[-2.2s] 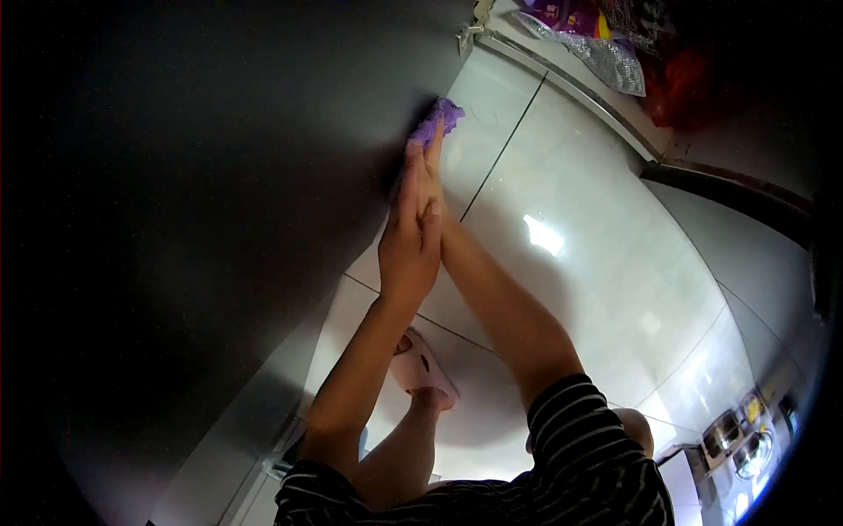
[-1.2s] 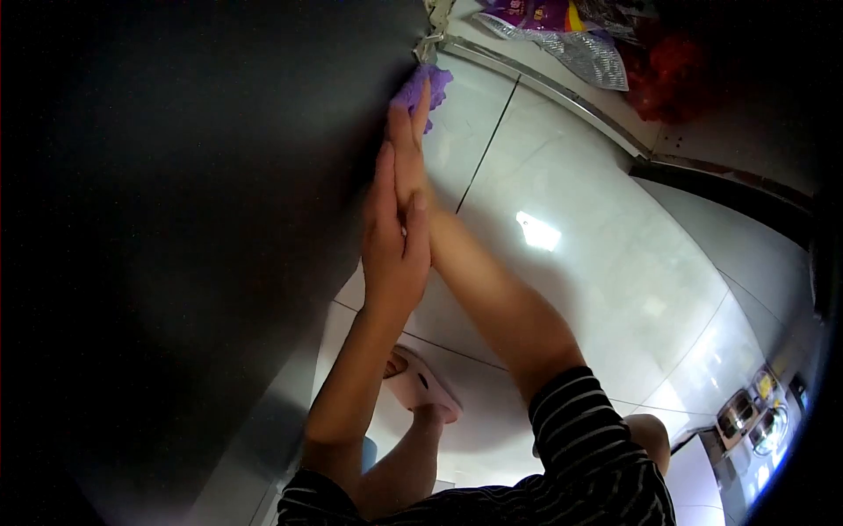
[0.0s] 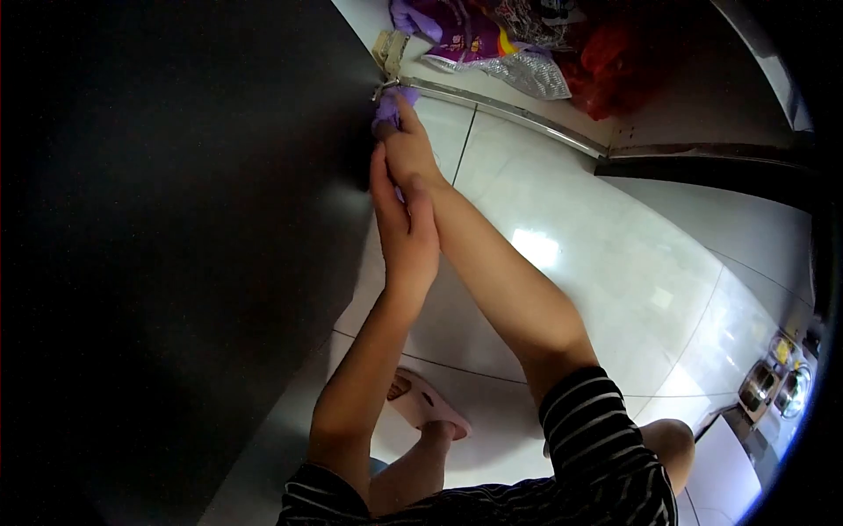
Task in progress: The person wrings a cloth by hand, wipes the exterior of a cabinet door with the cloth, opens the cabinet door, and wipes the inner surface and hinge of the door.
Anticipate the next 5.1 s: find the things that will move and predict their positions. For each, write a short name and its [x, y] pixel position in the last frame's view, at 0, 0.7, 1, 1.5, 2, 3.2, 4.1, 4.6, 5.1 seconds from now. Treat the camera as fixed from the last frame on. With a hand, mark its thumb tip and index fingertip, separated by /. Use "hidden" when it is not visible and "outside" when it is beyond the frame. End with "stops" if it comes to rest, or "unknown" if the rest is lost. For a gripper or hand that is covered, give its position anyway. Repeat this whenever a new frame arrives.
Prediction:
purple cloth: [391, 107] [390, 105] [397, 121] [412, 202] [428, 175] [404, 127] [404, 132] [385, 90] [394, 136]
left hand: [416, 179]/[383, 149] [419, 191]/[388, 154] [430, 191]/[399, 159] [404, 249]/[370, 216] [436, 206]/[421, 185] [421, 173]/[397, 149] [425, 177]/[411, 164] [422, 180]/[418, 158] [426, 176]/[428, 162]
right hand: [380, 125]/[391, 96] [386, 124]/[393, 92] [393, 133]/[393, 114] [439, 177]/[410, 177] [433, 159]/[424, 158] [395, 101]/[383, 107] [396, 115]/[385, 113] [390, 104]/[393, 75] [390, 110]/[392, 101]

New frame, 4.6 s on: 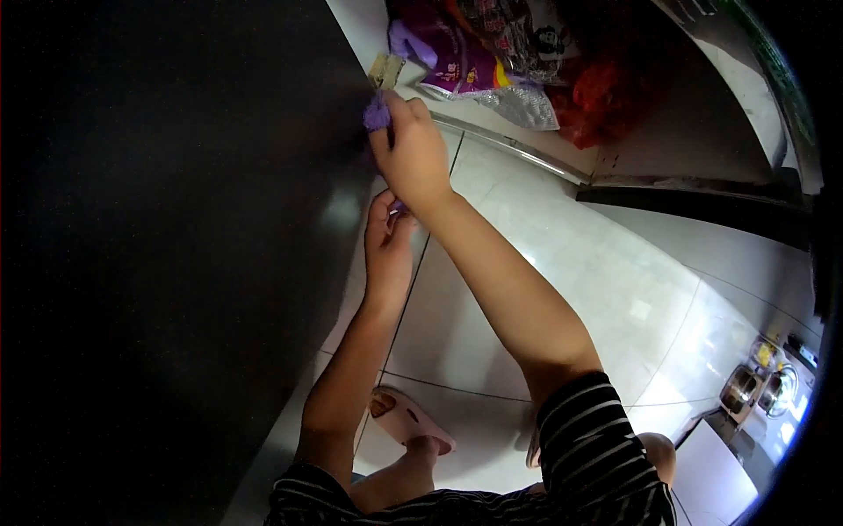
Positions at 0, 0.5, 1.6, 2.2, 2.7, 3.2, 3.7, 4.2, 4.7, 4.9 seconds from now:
purple cloth: [378, 118] [384, 164] [400, 131] [372, 143] [376, 123] [403, 171] [448, 226] [464, 259] [473, 229] [470, 241]
left hand: [412, 210]/[407, 187] [416, 207]/[418, 192] [415, 230]/[419, 213] [421, 229]/[424, 214] [421, 228]/[422, 210] [381, 223]/[378, 204] [419, 239]/[420, 216] [439, 260]/[442, 241] [373, 246]/[381, 225] [387, 243]/[381, 215]
right hand: [382, 133]/[386, 103] [381, 138]/[383, 128] [396, 145]/[407, 110] [378, 113]/[386, 109] [375, 115]/[384, 92] [426, 157]/[408, 126] [468, 244]/[466, 206] [484, 268]/[475, 241] [550, 230]/[540, 213] [544, 227]/[539, 212]

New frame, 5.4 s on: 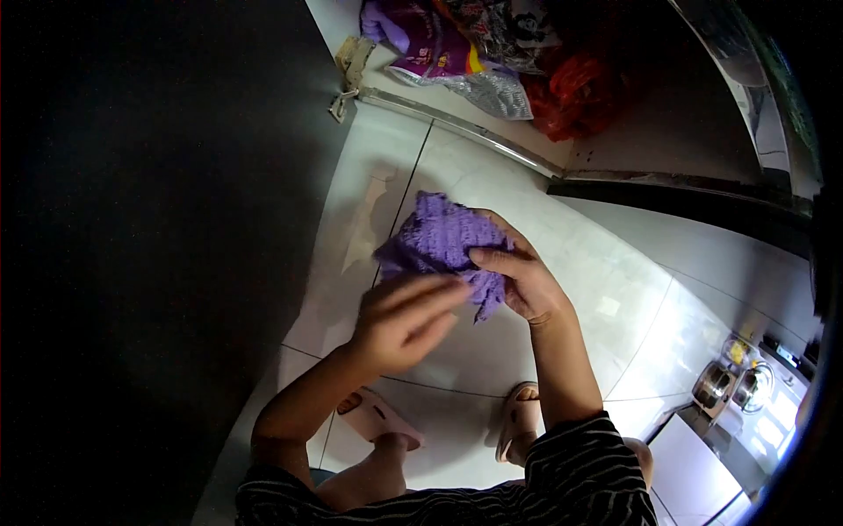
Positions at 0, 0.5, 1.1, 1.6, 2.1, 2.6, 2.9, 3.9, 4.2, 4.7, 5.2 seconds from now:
purple cloth: [445, 243] [428, 239] [394, 202] [355, 74] [353, 94] [357, 111] [355, 105] [359, 96] [357, 111] [356, 106] [356, 118]
left hand: [447, 312]/[462, 289] [410, 287]/[410, 232] [394, 216]/[383, 192] [388, 127]/[374, 92] [395, 152]/[389, 114] [391, 155]/[385, 121] [397, 156]/[391, 120] [399, 149]/[398, 121] [389, 158]/[385, 126] [380, 159]/[378, 135] [372, 178]/[365, 142]
right hand: [479, 248]/[464, 219] [489, 234]/[489, 190] [410, 195]/[420, 146] [368, 55]/[368, 35] [371, 85]/[362, 74] [366, 91]/[353, 73] [370, 92]/[355, 74] [374, 87]/[361, 72] [368, 93]/[351, 75] [369, 100]/[358, 80] [366, 87]/[372, 64]

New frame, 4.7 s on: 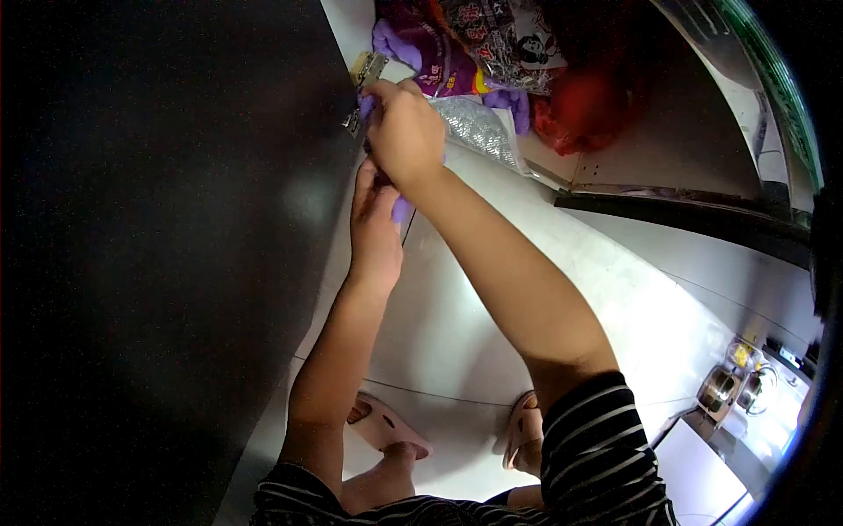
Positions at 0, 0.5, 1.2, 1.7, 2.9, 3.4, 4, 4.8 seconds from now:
purple cloth: [370, 124] [370, 136] [369, 134] [372, 118] [369, 119] [377, 160] [360, 153] [340, 125]
left hand: [395, 177]/[392, 153] [388, 197]/[380, 160] [391, 186]/[382, 151] [396, 174]/[390, 136] [405, 183]/[409, 158] [387, 213]/[395, 193] [379, 205]/[382, 185] [385, 215]/[375, 191]
right hand: [383, 118]/[372, 98] [381, 106]/[386, 82] [378, 103]/[372, 79] [382, 82]/[380, 75] [381, 109]/[367, 83] [383, 130]/[374, 108] [369, 131]/[363, 117] [353, 105]/[365, 76]

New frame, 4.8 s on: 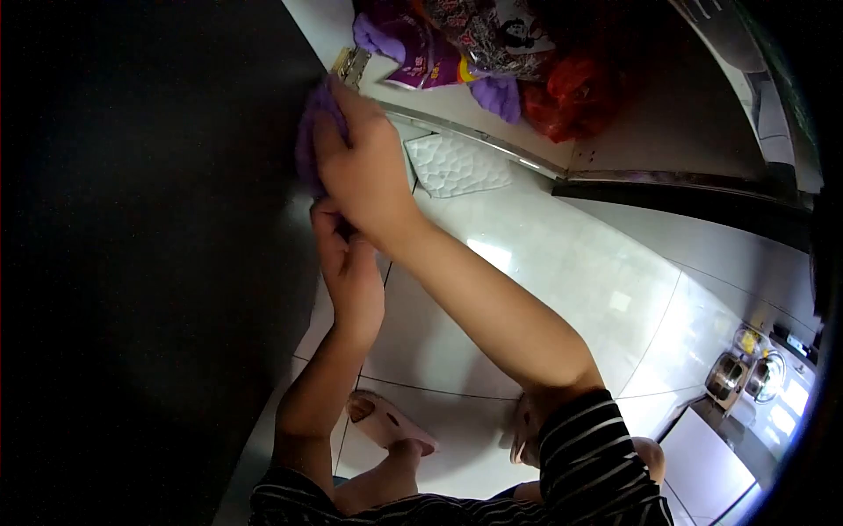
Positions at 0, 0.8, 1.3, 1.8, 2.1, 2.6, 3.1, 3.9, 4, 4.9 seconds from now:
purple cloth: [312, 138] [318, 124] [335, 155] [367, 109] [414, 185] [433, 186] [387, 149] [394, 129] [393, 143] [399, 144]
left hand: [368, 225]/[356, 200] [369, 226]/[340, 185] [393, 231]/[368, 193] [399, 166]/[386, 129] [412, 174]/[409, 143] [421, 176]/[425, 147] [414, 182]/[419, 155] [401, 171]/[407, 146] [399, 167]/[408, 142] [411, 181]/[428, 165]
right hand: [323, 117]/[335, 83] [333, 89]/[347, 62] [340, 125]/[351, 109] [369, 61]/[373, 50] [371, 88]/[364, 76] [380, 99]/[365, 85] [375, 97]/[375, 80] [388, 69]/[388, 60] [383, 81]/[380, 59] [381, 97]/[365, 84]

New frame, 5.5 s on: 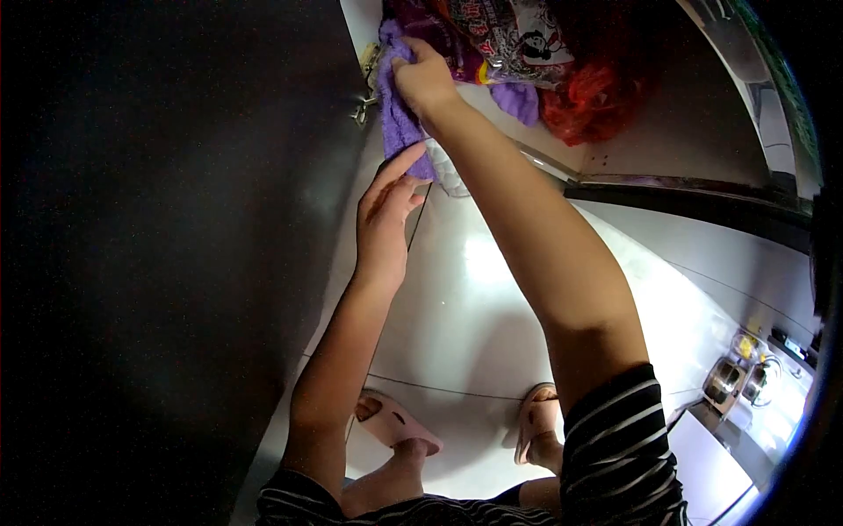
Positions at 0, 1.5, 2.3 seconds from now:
purple cloth: [398, 110] [396, 133] [369, 150]
left hand: [412, 182]/[420, 152] [414, 214]/[426, 190] [395, 217]/[408, 205]
right hand: [394, 57]/[398, 44] [405, 83]/[390, 86] [366, 111]/[361, 105]

